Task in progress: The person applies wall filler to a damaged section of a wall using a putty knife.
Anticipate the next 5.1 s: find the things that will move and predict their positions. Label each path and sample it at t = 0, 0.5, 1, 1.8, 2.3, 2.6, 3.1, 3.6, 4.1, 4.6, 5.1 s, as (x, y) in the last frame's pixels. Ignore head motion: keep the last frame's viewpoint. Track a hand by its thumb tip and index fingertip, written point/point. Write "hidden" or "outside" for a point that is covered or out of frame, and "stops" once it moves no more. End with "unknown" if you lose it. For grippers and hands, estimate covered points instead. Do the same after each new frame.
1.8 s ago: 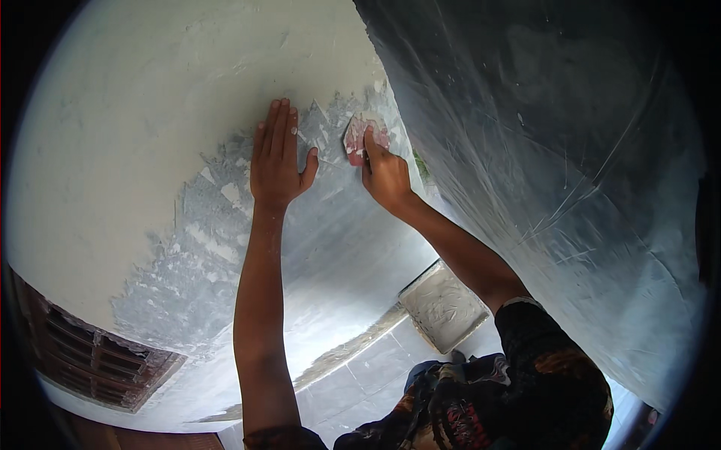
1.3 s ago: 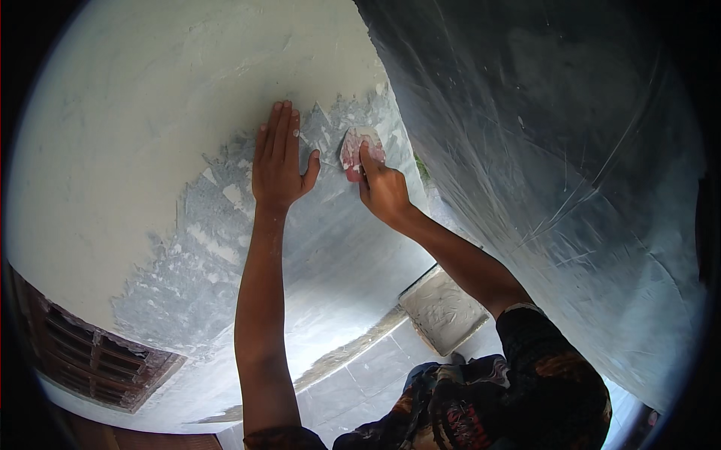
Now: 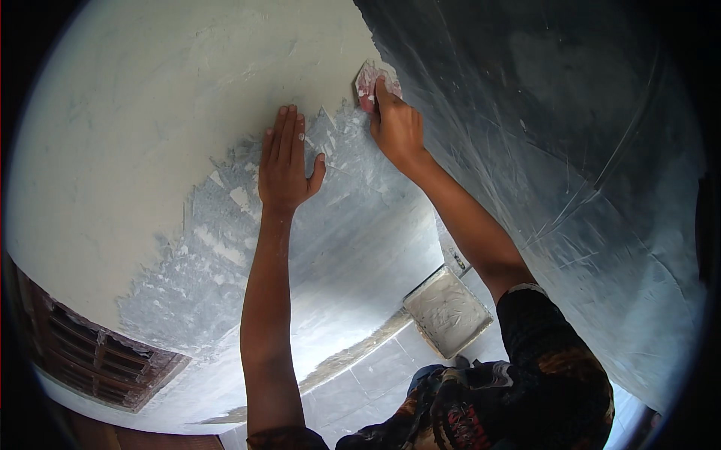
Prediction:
red plastic putty knife: (376, 83) (391, 185) (393, 219) (435, 293) (439, 306) (429, 303) (422, 307) (425, 309) (431, 315) (417, 306) (347, 327)
left hand: (316, 149)/(300, 114) (308, 152)/(293, 117) (341, 239)/(321, 212) (404, 305)/(391, 290) (412, 322)/(401, 311) unknown
right hand: (378, 117)/(382, 82) (400, 194)/(391, 193) (402, 226)/(396, 226) (438, 294)/(438, 292) (437, 307)/(441, 309) (429, 304)/(431, 306) (420, 308)/(425, 309) (424, 309)/(422, 308) (429, 313)/(429, 312) (425, 302)/(419, 304) (355, 331)/(349, 324)

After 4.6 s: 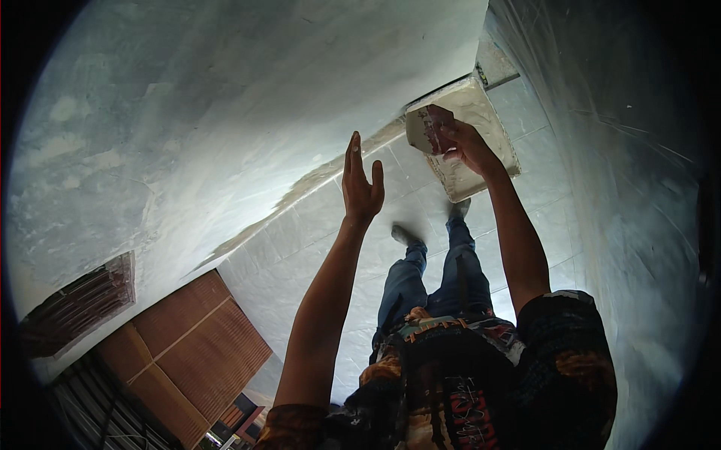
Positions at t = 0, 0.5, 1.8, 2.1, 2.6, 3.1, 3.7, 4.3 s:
red plastic putty knife: (429, 128) (308, 172) (90, 266) (79, 273) (71, 246) (76, 253) (70, 251) (78, 238)
left hand: (377, 161)/(357, 135) (241, 239)/(203, 213) (99, 289)/(82, 283) (75, 271)/(60, 269) (57, 256)/(42, 265) (57, 246)/(40, 255) (59, 244)/(40, 254) (63, 243)/(44, 254)
right hand: (442, 126)/(432, 125) (321, 181)/(313, 164) (102, 269)/(88, 266) (91, 266)/(76, 282) (84, 240)/(69, 254) (96, 247)/(74, 264) (85, 243)/(65, 262) (92, 232)/(72, 247)

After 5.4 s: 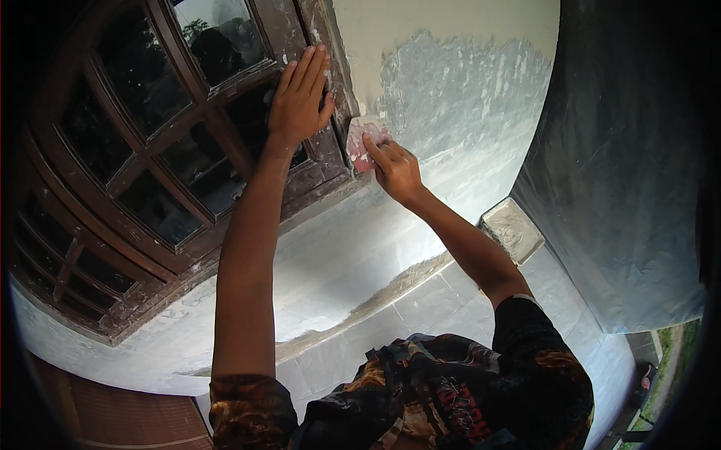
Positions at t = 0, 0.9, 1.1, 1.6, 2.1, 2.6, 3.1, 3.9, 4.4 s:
red plastic putty knife: (367, 142) (365, 76) (369, 114) (377, 105) (378, 91) (379, 78) (377, 78) (362, 126) (369, 114)
right hand: (377, 159)/(362, 136) (380, 99)/(362, 71) (383, 131)/(366, 105) (390, 126)/(374, 98) (386, 119)/(372, 88) (389, 110)/(378, 74) (382, 112)/(375, 78) (372, 151)/(363, 118) (378, 142)/(369, 104)

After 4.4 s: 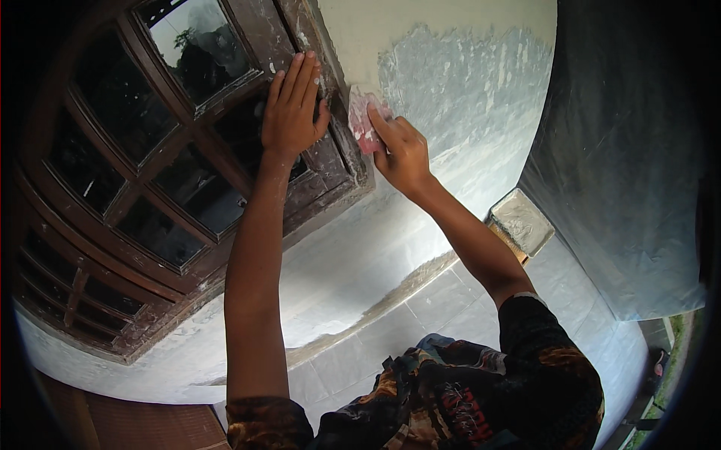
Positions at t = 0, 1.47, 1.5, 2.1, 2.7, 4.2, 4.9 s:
red plastic putty knife: (367, 118) (379, 82) (374, 85) (362, 131) (363, 183) (385, 88) (390, 97)
right hand: (379, 147)/(367, 108) (383, 116)/(379, 79) (381, 120)/(376, 84) (372, 150)/(363, 115) (377, 195)/(362, 170) (384, 102)/(375, 107) (393, 118)/(392, 93)

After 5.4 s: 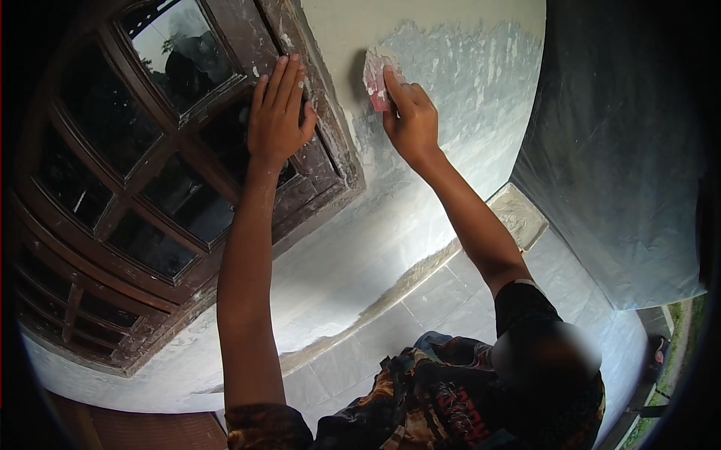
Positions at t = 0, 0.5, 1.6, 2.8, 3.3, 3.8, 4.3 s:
red plastic putty knife: (382, 78) (380, 70) (361, 111) (369, 104) (370, 107) (382, 110) (376, 87)
right hand: (390, 109)/(385, 72) (388, 110)/(383, 71) (371, 131)/(365, 99) (378, 138)/(368, 100) (384, 136)/(368, 101) (394, 126)/(380, 100) (391, 105)/(375, 78)

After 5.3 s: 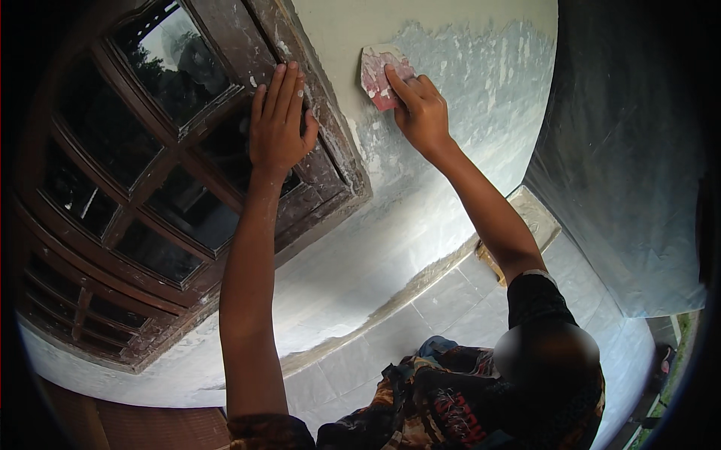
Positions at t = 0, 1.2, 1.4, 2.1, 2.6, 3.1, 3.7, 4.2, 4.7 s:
red plastic putty knife: (384, 75) (385, 79) (363, 167) (381, 119) (392, 191) (469, 144) (531, 161) (533, 207) (506, 237)
right hand: (401, 107)/(387, 70) (396, 107)/(391, 71) (376, 182)/(367, 148) (382, 157)/(382, 113) (392, 210)/(387, 208) (473, 152)/(463, 153) (533, 165)/(527, 166) (532, 209)/(529, 212) (510, 238)/(509, 240)

